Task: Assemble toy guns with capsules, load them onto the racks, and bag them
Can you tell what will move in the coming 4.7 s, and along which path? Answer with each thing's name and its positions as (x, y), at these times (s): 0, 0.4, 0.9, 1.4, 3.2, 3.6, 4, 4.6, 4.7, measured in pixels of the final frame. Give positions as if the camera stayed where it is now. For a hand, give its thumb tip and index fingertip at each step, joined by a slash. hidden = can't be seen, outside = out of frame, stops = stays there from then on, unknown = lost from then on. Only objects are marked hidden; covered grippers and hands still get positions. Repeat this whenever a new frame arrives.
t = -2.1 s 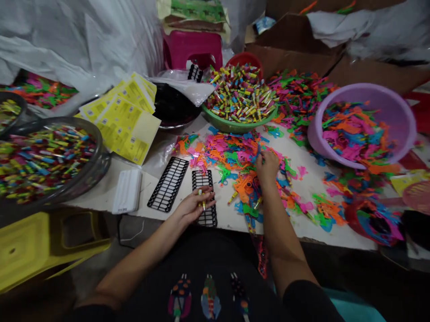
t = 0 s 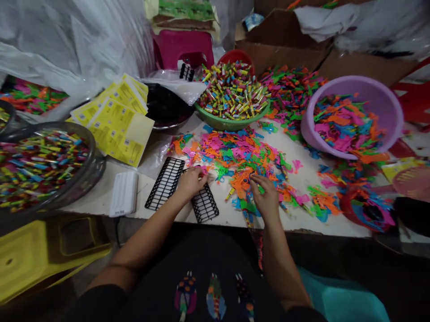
handful of candy capsules: (204, 192) (197, 189) (209, 187) (214, 196) hidden hidden hidden hidden hidden
pink toy gun: (204, 172) (223, 194) (234, 184) (227, 187) hidden hidden hidden hidden hidden
handful of candy capsules: hidden hidden hidden hidden (235, 96) (226, 147) (229, 188) (206, 194) (205, 197)
left hand: (207, 176)/(203, 176) (206, 179)/(205, 188) (215, 188)/(215, 178) (219, 193)/(220, 186) (206, 188)/(208, 182) (199, 180)/(202, 173) (204, 180)/(209, 185) (211, 190)/(216, 191) (213, 194)/(216, 193)
right hand: (252, 182)/(249, 178) (233, 183)/(226, 177) (238, 181)/(232, 188) (227, 182)/(228, 187) (228, 95)/(234, 95) (220, 140)/(219, 142) (216, 187)/(213, 182) (212, 188)/(208, 184) (214, 180)/(211, 175)

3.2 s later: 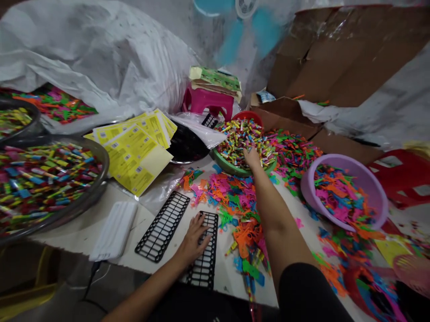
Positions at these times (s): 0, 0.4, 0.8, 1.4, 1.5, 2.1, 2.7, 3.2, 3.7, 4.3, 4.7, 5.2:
handful of candy capsules: (249, 149) (242, 202) (238, 247) (211, 249) (210, 254) (200, 237) (209, 243) (210, 254) (212, 260) stops
orange toy gun: hidden hidden hidden hidden hidden (249, 218) (230, 240) (231, 250) (234, 255) (232, 247) (233, 248) (233, 257)
left hand: (208, 236)/(211, 229) (206, 229)/(209, 220) (211, 231)/(216, 237) (219, 247)/(222, 246) (221, 252)/(221, 249) (212, 236)/(210, 232) (223, 248)/(219, 238) (224, 260)/(221, 247) (224, 265)/(225, 252) (222, 262)/(223, 250) (222, 261)/(225, 251) (228, 265)/(225, 253)
right hand: (243, 147)/(247, 147) (239, 195)/(235, 194) (225, 244)/(221, 236) (220, 243)/(214, 235) (222, 232)/(218, 223) (247, 218)/(241, 221) (234, 238)/(229, 238) (241, 247)/(244, 242) (247, 251)/(250, 249) (238, 247)/(243, 243) (239, 249)/(245, 247) (242, 249)/(242, 245)

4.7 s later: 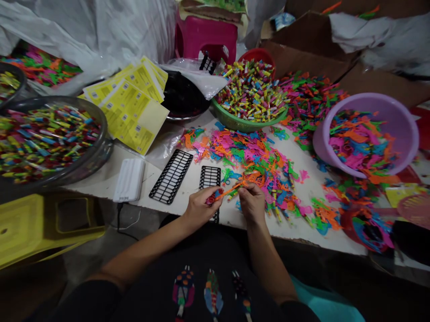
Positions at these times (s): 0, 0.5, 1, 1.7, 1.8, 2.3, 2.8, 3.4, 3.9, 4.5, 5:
handful of candy capsules: (214, 196) (215, 198) (216, 206) (219, 205) (222, 202) (215, 191) (208, 181) (218, 192) (225, 190) hidden hidden
orange toy gun: (232, 189) (232, 195) (242, 193) (235, 205) (238, 201) hidden hidden hidden hidden hidden hidden
blue toy gun: hidden hidden hidden hidden hidden hidden (242, 166) (233, 176) (237, 179) hidden hidden
pink toy gun: hidden hidden hidden hidden hidden hidden hidden hidden hidden (224, 173) (244, 185)
left hand: (221, 198)/(224, 191) (226, 200)/(224, 193) (227, 192)/(227, 196) (231, 206)/(234, 204) (229, 200)/(231, 195) (228, 180)/(226, 173) (216, 177)/(214, 174) (224, 181)/(225, 182) (228, 183)/(229, 180) (224, 173)/(219, 180) (229, 184)/(230, 177)
right hand: (238, 189)/(244, 188) (240, 189)/(241, 187) (240, 193)/(234, 191) (233, 195)/(234, 205) (242, 192)/(245, 204) (253, 179)/(257, 173) (239, 170)/(238, 168) (233, 183)/(232, 184) (242, 185)/(240, 185) (246, 183)/(244, 175) (246, 178)/(237, 182)

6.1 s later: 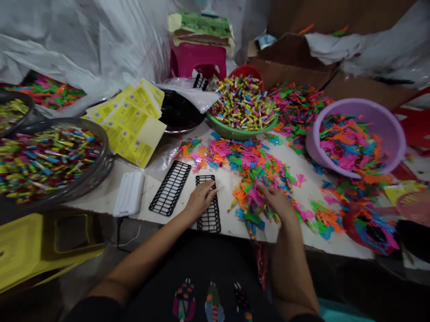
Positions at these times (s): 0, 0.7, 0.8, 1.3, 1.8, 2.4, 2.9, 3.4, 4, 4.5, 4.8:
handful of candy capsules: hidden (234, 117) (236, 117) (254, 126) (216, 187) (216, 192) (209, 197) (205, 192) (192, 183) (208, 190) (208, 191)
orange toy gun: hidden hidden hidden hidden hidden hidden hidden hidden (222, 170) (228, 185) (231, 189)
left hand: (217, 193)/(218, 185) (212, 196)/(215, 187) (212, 195)/(214, 188) (208, 189)/(212, 185) (215, 183)/(219, 173) (210, 192)/(214, 189) (219, 207)/(220, 196) (211, 193)/(213, 193) (204, 185)/(203, 180) (221, 191)/(219, 186) (221, 194)/(217, 188)
right hand: (259, 185)/(262, 196) (229, 125)/(230, 116) (231, 124)/(231, 117) (251, 120)/(251, 121) (216, 193)/(213, 190) (218, 191)/(218, 190) (212, 198)/(211, 197) (208, 197)/(204, 199) (229, 172)/(227, 172) (225, 185)/(222, 185) (228, 184)/(226, 187)

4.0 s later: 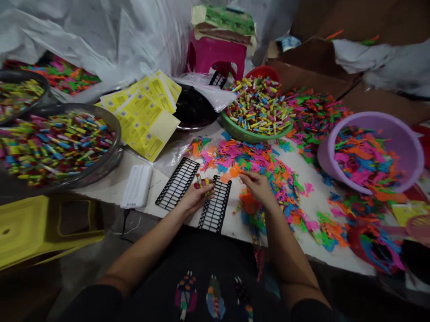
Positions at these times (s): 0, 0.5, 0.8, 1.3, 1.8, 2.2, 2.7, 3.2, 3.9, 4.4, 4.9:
handful of candy capsules: (202, 182) (218, 191) (218, 193) (219, 197) (229, 189) (218, 166) (215, 178) (225, 196) (236, 199) (236, 202) (212, 169)
orange toy gun: (233, 173) (239, 188) (242, 193) (239, 195) (258, 200) hidden hidden hidden hidden hidden hidden
pink toy gun: hidden hidden hidden hidden hidden hidden hidden hidden (255, 195) (253, 194) (304, 204)
left hand: (214, 185)/(213, 181) (232, 194)/(230, 188) (231, 197)/(227, 190) (230, 199)/(229, 196) (234, 188)/(233, 183) (221, 171)/(218, 168) (230, 185)/(228, 180) (237, 201)/(234, 193) (245, 205)/(248, 193) (243, 203)/(246, 195) (213, 171)/(210, 169)
right hand: (241, 176)/(237, 174) (237, 188)/(233, 188) (240, 188)/(237, 190) (237, 190)/(235, 197) (262, 189)/(260, 192) (284, 190)/(287, 187) (243, 190)/(243, 196) (241, 188)/(240, 198) (255, 192)/(251, 201) (255, 192)/(250, 200) (296, 197)/(300, 193)

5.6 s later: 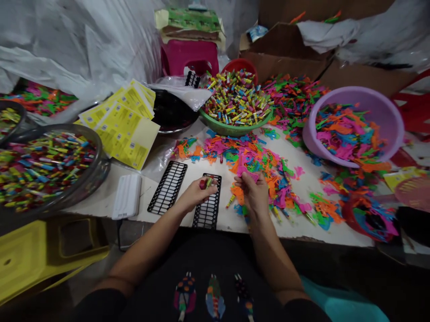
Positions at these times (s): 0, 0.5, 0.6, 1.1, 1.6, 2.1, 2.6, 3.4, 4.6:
handful of candy capsules: (206, 182) (214, 190) (215, 191) (218, 190) (206, 159) (196, 175) (208, 181) (212, 190) (195, 188)
pink toy gun: (247, 174) (229, 178) (228, 179) (250, 183) (267, 183) hidden hidden hidden hidden
orange toy gun: hidden hidden hidden hidden hidden (223, 169) (233, 169) (219, 182) hidden
left hand: (218, 185)/(217, 184) (222, 191)/(222, 184) (221, 192)/(222, 186) (225, 190)/(226, 182) (209, 158)/(208, 158) (204, 169)/(205, 170) (217, 179)/(216, 180) (219, 194)/(213, 202) (207, 188)/(207, 190)
right hand: (243, 173)/(249, 176) (231, 183)/(231, 190) (229, 184)/(228, 193) (249, 182)/(246, 191) (265, 180)/(264, 179) (230, 176)/(229, 164) (233, 176)/(229, 180) (219, 189)/(219, 194) (211, 185)/(210, 185)

